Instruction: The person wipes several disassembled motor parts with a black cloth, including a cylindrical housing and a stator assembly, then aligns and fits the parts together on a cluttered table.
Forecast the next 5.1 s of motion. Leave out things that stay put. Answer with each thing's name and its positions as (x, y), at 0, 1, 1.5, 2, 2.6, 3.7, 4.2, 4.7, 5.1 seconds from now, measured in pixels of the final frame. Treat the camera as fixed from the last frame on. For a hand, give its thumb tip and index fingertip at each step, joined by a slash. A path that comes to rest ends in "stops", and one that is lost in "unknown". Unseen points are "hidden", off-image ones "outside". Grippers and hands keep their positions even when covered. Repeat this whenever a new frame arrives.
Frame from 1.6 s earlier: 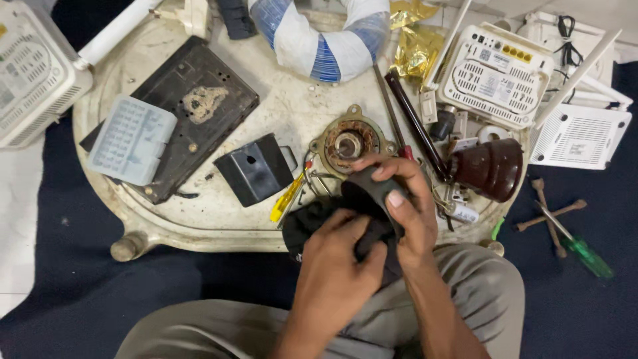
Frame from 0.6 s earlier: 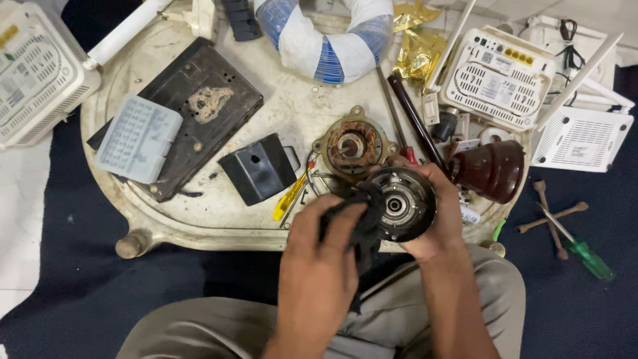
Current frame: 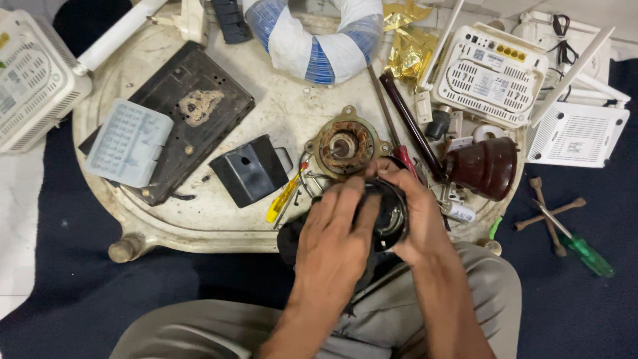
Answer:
black cloth: (354, 239) (340, 235) (375, 240) (364, 235) (360, 243) (339, 218) (352, 199) (351, 196) (340, 201)
round dark metal motor cover with bearing: (381, 212) (407, 195) (396, 198) (388, 201) (380, 181) (375, 182) (386, 184) (386, 187) (361, 178)
left hand: (362, 225)/(372, 195) (310, 215)/(320, 200) (380, 253)/(390, 226) (358, 229)/(366, 207) (371, 214)/(371, 201) (312, 208)/(311, 174) (344, 218)/(350, 176) (343, 217)/(355, 171) (324, 210)/(339, 156)
right hand: (387, 172)/(372, 172) (447, 174)/(432, 163) (427, 190)/(422, 180) (403, 161)/(388, 162) (389, 172)/(378, 140) (400, 163)/(384, 160) (387, 178)/(395, 172) (426, 166)/(396, 167) (381, 180)/(368, 182)

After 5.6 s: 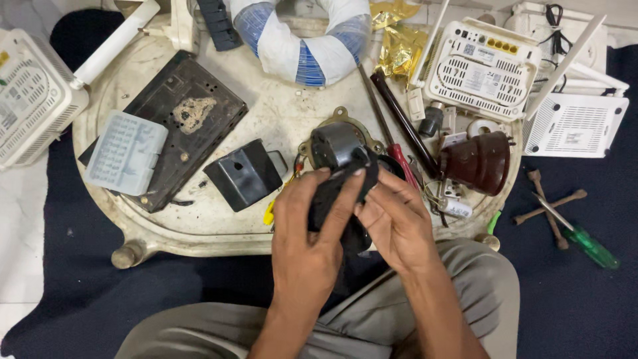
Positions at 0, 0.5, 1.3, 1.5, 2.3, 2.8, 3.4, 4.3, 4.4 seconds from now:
black cloth: (339, 204) (346, 211) (326, 201) (319, 183) (301, 197) (333, 225) (357, 206) (344, 204) (339, 194)
round dark metal motor cover with bearing: (341, 152) (359, 141) (359, 157) (351, 175) (374, 167) (390, 162) (345, 155) (364, 170) (360, 169)
left hand: (340, 220)/(359, 180) (356, 227)/(368, 202) (346, 214)/(351, 189) (349, 202)/(349, 181) (369, 210)/(375, 183) (301, 230)/(307, 207) (368, 225)/(382, 191) (349, 207)/(364, 184) (337, 202)/(353, 174)
right hand: (375, 184)/(355, 165) (403, 162)/(383, 136) (404, 169)/(382, 151) (375, 177)/(354, 159) (388, 197)/(351, 182) (436, 168)/(398, 143) (399, 166)/(380, 151) (412, 171)/(381, 143) (406, 170)/(374, 143)

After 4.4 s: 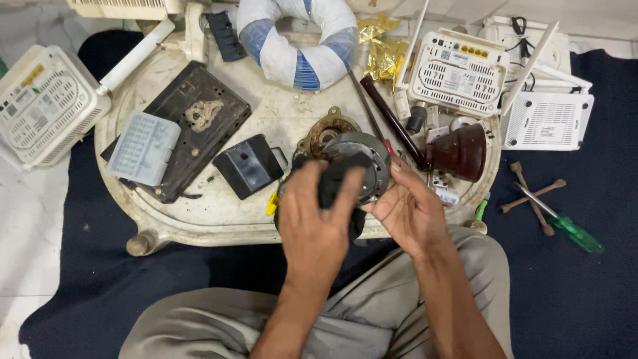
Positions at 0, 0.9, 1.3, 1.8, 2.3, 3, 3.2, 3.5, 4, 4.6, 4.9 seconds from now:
black cloth: (337, 184) (337, 215) (321, 195) (336, 228) (340, 236) (339, 234) (342, 236) (336, 228) stops
round dark metal motor cover with bearing: (356, 168) (371, 154) (368, 149) (353, 152) (357, 172) (345, 173) (348, 175) (332, 164) (301, 133) (280, 117) (290, 123)
left hand: (336, 192)/(349, 166) (322, 180)/(316, 169) (353, 206)/(358, 172) (342, 186)/(326, 159) (330, 191)/(336, 171) (326, 188)/(330, 177) (332, 186)/(337, 180) (310, 178)/(313, 170) (296, 190)/(311, 186) (317, 195)/(316, 194) (308, 201)/(300, 189)
right hand: (396, 165)/(367, 145) (412, 157)/(380, 134) (408, 157)/(384, 139) (355, 188)/(361, 182) (345, 217)/(384, 129) (386, 154)/(387, 152) (377, 156)/(374, 151) (367, 150)/(362, 144) (335, 117)/(338, 114) (297, 102)/(303, 98) (348, 118)/(342, 112)

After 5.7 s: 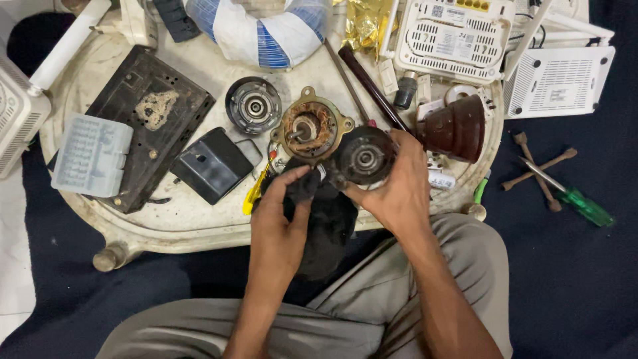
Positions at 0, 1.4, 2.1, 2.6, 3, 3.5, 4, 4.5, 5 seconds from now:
black cloth: (324, 221) (303, 197) (311, 199) (295, 208) (313, 234) (361, 258) (325, 212) (334, 223) (329, 217)
round dark metal motor cover with bearing: (365, 158) (340, 182) (364, 193) (395, 197) (375, 190) (353, 201) (361, 197) (370, 204) (365, 189)
left hand: (307, 199)/(302, 169) (282, 198)/(277, 176) (308, 232)/(304, 206) (289, 239)/(271, 185) (298, 235)/(275, 208) (361, 245)/(356, 224) (335, 240)/(339, 203) (343, 237)/(354, 206) (362, 230)/(357, 209)
right hand: (343, 183)/(395, 131) (336, 230)/(354, 138) (390, 224)/(349, 151) (453, 176)/(359, 165) (424, 157)/(364, 161) (388, 213)/(335, 182) (388, 173)/(353, 184) (398, 184)/(359, 178) (402, 159)/(352, 163)

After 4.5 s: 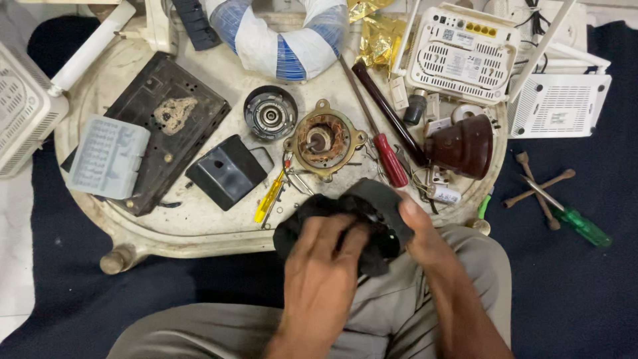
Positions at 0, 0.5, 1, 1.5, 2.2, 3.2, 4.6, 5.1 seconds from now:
black cloth: (344, 234) (339, 228) (338, 227) (355, 250) (342, 226) (332, 225) (324, 226) (312, 235)
round dark metal motor cover with bearing: (377, 214) (373, 201) (369, 205) (369, 195) (368, 191) (360, 210) (360, 212) (371, 196)
left hand: (352, 248)/(365, 218) (372, 242)/(367, 220) (366, 254)/(378, 229) (356, 228)/(368, 213) (351, 245)/(370, 217) (359, 239)/(359, 204) (362, 250)/(359, 229) (295, 227)/(290, 200)
right hand: (407, 197)/(365, 188) (413, 172)/(359, 172) (395, 164)/(364, 184) (387, 188)/(357, 158) (390, 175)/(353, 163) (381, 174)/(328, 183) (348, 219)/(345, 172) (330, 223)/(428, 178)

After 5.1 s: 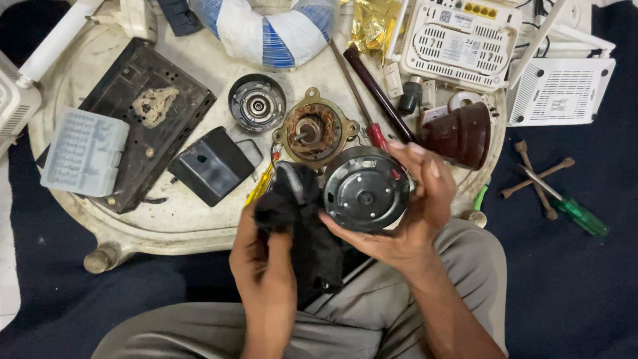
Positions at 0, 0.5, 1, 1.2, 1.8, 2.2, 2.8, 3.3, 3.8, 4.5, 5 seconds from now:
black cloth: (304, 229) (344, 224) (330, 215) (315, 211) (322, 213) (328, 197) (337, 198) (326, 200) (318, 201) (339, 201) (341, 196)
round dark metal motor cover with bearing: (366, 189) (354, 185) (340, 196) (350, 200) (361, 171) (352, 205) (348, 205) (350, 215) (339, 218) (342, 176) (350, 179)
left hand: (286, 221)/(282, 193) (362, 255)/(376, 222) (360, 247)/(370, 210) (326, 223)/(333, 187) (307, 216)/(305, 177) (314, 220)/(334, 170) (318, 229)/(349, 178) (313, 233)/(340, 178) (305, 224)/(320, 179) (345, 251)/(368, 222) (335, 248)/(360, 218)
right hand: (323, 217)/(426, 173) (362, 195)/(418, 162) (336, 211)/(389, 186) (321, 229)/(395, 184) (400, 168)/(359, 144) (336, 232)/(358, 158) (328, 238)/(345, 156) (345, 263)/(338, 177) (337, 259)/(339, 193) (350, 235)/(348, 154) (345, 240)/(355, 147)

